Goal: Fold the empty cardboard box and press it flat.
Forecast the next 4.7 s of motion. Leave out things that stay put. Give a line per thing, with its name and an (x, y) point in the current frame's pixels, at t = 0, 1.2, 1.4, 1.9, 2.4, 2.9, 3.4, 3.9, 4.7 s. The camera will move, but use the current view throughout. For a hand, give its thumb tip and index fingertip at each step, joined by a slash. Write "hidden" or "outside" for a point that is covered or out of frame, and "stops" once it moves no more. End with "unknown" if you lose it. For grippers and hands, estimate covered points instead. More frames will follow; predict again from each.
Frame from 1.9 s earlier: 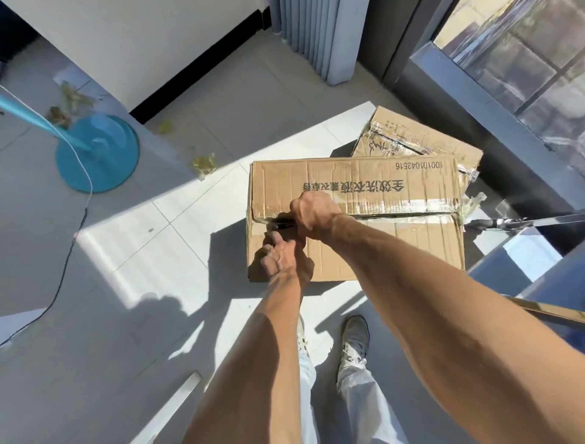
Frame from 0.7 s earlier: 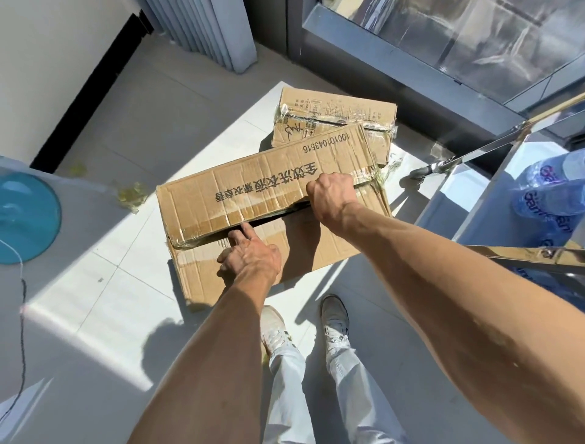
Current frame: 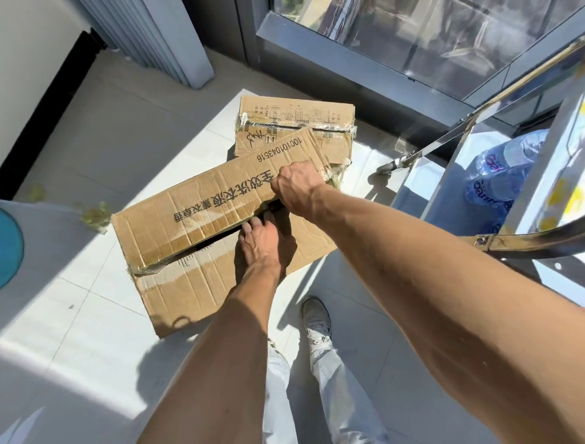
large laundry detergent cardboard box: (229, 233) (238, 236) (240, 237) (249, 248) (241, 242) (236, 234) stops
black-handled scissors: (274, 204) (320, 133) (321, 148) (332, 160) (341, 171) (339, 182) (336, 204) (327, 197) (356, 205)
left hand: (268, 229)/(260, 225) (272, 236)/(254, 199) (294, 248)/(257, 203) (298, 258)/(267, 214) (283, 248)/(259, 213) (333, 194)/(340, 215) (318, 226)/(327, 225) (304, 194)/(311, 202) (316, 218)/(321, 210)
right hand: (275, 182)/(282, 184) (336, 120)/(335, 124) (332, 158)/(335, 158) (342, 181)/(346, 181) (349, 173)/(345, 170) (338, 195)/(337, 187) (348, 207)/(355, 178) (325, 206)/(338, 197) (357, 224)/(363, 211)

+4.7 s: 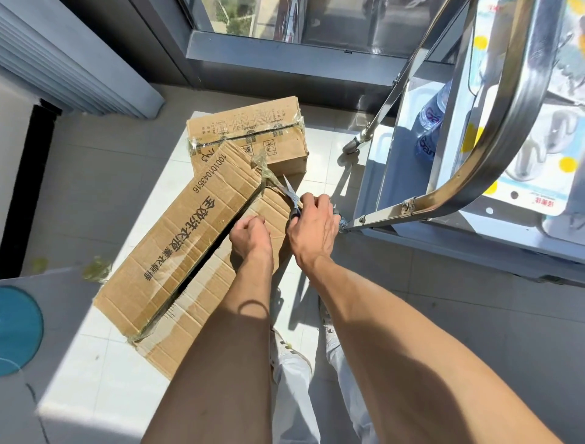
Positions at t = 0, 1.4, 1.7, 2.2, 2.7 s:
large laundry detergent cardboard box: (201, 256) (200, 254) (190, 254) (203, 254) (209, 259)
black-handled scissors: (295, 201) (278, 181) (291, 166) (245, 207) (287, 193)
left hand: (261, 225)/(264, 216) (247, 229)/(224, 206) (216, 222)/(172, 211) (204, 255)/(202, 253) (248, 307)/(216, 259)
right hand: (302, 219)/(304, 205) (280, 189)/(283, 180) (282, 178)/(296, 166) (229, 216)/(242, 215) (260, 210)/(276, 207)

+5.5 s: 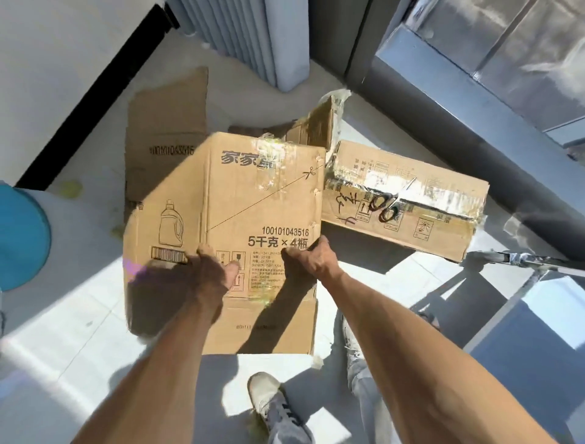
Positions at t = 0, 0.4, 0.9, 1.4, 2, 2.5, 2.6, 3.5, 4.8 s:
large laundry detergent cardboard box: (224, 224) (213, 229) (210, 246) (191, 257) (187, 245) (178, 242) (178, 243) (199, 263) (160, 277)
left hand: (235, 262)/(204, 252) (235, 267)/(214, 245) (243, 303)/(223, 280) (190, 314)/(183, 293) (167, 292)/(135, 280) (106, 298)/(95, 295) (112, 296)/(105, 297) (152, 375)/(170, 362) (47, 392)/(58, 393)
right hand: (285, 249)/(308, 241) (293, 255)/(310, 251) (297, 297)/(307, 295) (237, 287)/(248, 256) (213, 300)/(208, 252) (174, 288)/(198, 259) (176, 278)/(196, 256) (132, 281)/(128, 252) (169, 291)/(186, 261)

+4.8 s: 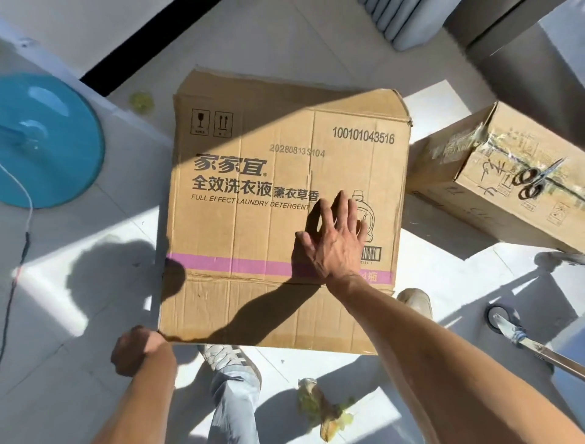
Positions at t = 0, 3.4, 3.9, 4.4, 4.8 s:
large laundry detergent cardboard box: (285, 215) (293, 195) (277, 185) (259, 195) (259, 195)
small taped cardboard box: (512, 179) (512, 179) (512, 179) (512, 179) (481, 183)
left hand: (132, 329)/(135, 333) (276, 268)/(254, 249) (247, 253)/(225, 234) (395, 223)/(378, 200) (518, 182)/(507, 154)
right hand: (305, 231)/(327, 200) (317, 268)/(336, 243) (289, 250)/(291, 236) (451, 209)/(457, 206) (548, 189)/(553, 174)

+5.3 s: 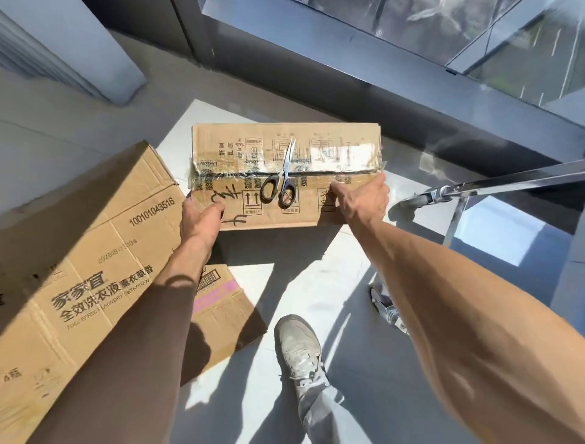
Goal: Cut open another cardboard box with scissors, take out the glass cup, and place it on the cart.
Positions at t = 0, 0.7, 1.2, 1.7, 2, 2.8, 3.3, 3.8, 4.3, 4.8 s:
small taped cardboard box: (287, 176) (318, 262) (301, 303) (313, 375) (312, 380) (324, 402) (324, 402) (324, 402) (319, 395) (320, 397)
black-handled scissors: (282, 178) (282, 178) (282, 178) (282, 178) (306, 366) (301, 394) (265, 411) (229, 370) (283, 378) (338, 389)
left hand: (222, 203)/(190, 198) (241, 270)/(218, 259) (222, 312)/(206, 299) (243, 405)/(215, 395) outside/(249, 424) outside outside outside/(200, 441) outside/(226, 415) outside/(338, 414)
right hand: (337, 179)/(380, 181) (347, 313)/(383, 339) (328, 374)/(364, 397) (356, 437)/(353, 434) (326, 426)/(342, 408) outside outside (238, 425)/(237, 403) (298, 412)/(296, 402) (370, 412)/(365, 404)

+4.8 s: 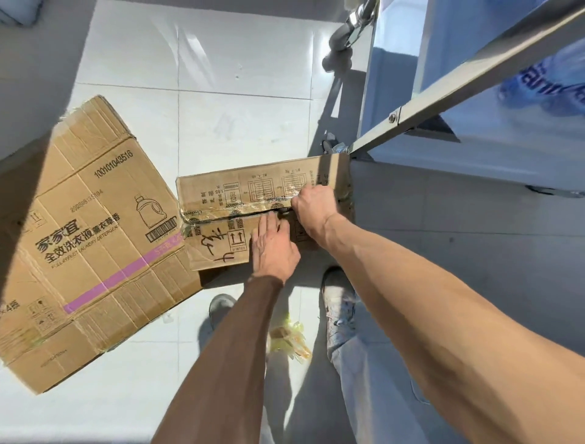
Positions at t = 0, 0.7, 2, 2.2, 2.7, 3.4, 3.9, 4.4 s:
small taped cardboard box: (265, 211) (270, 212) (280, 237) (280, 230) (278, 237) stops
black-handled scissors: (289, 211) (349, 206) (367, 217) (339, 228) (222, 259) (113, 250) (112, 223) (112, 223)
left hand: (288, 242)/(282, 218) (297, 237)/(289, 217) (303, 194)/(299, 178) (268, 184)/(278, 167) (211, 282)/(214, 277) (118, 268)/(120, 268) (183, 240)/(190, 229) (235, 231)/(230, 220)
right hand: (303, 201)/(302, 202) (370, 202)/(360, 201) (369, 229)/(365, 229) (339, 236)/(336, 242) (230, 263)/(226, 269) (163, 242)/(156, 243) (234, 224)/(230, 191) (292, 226)/(296, 221)

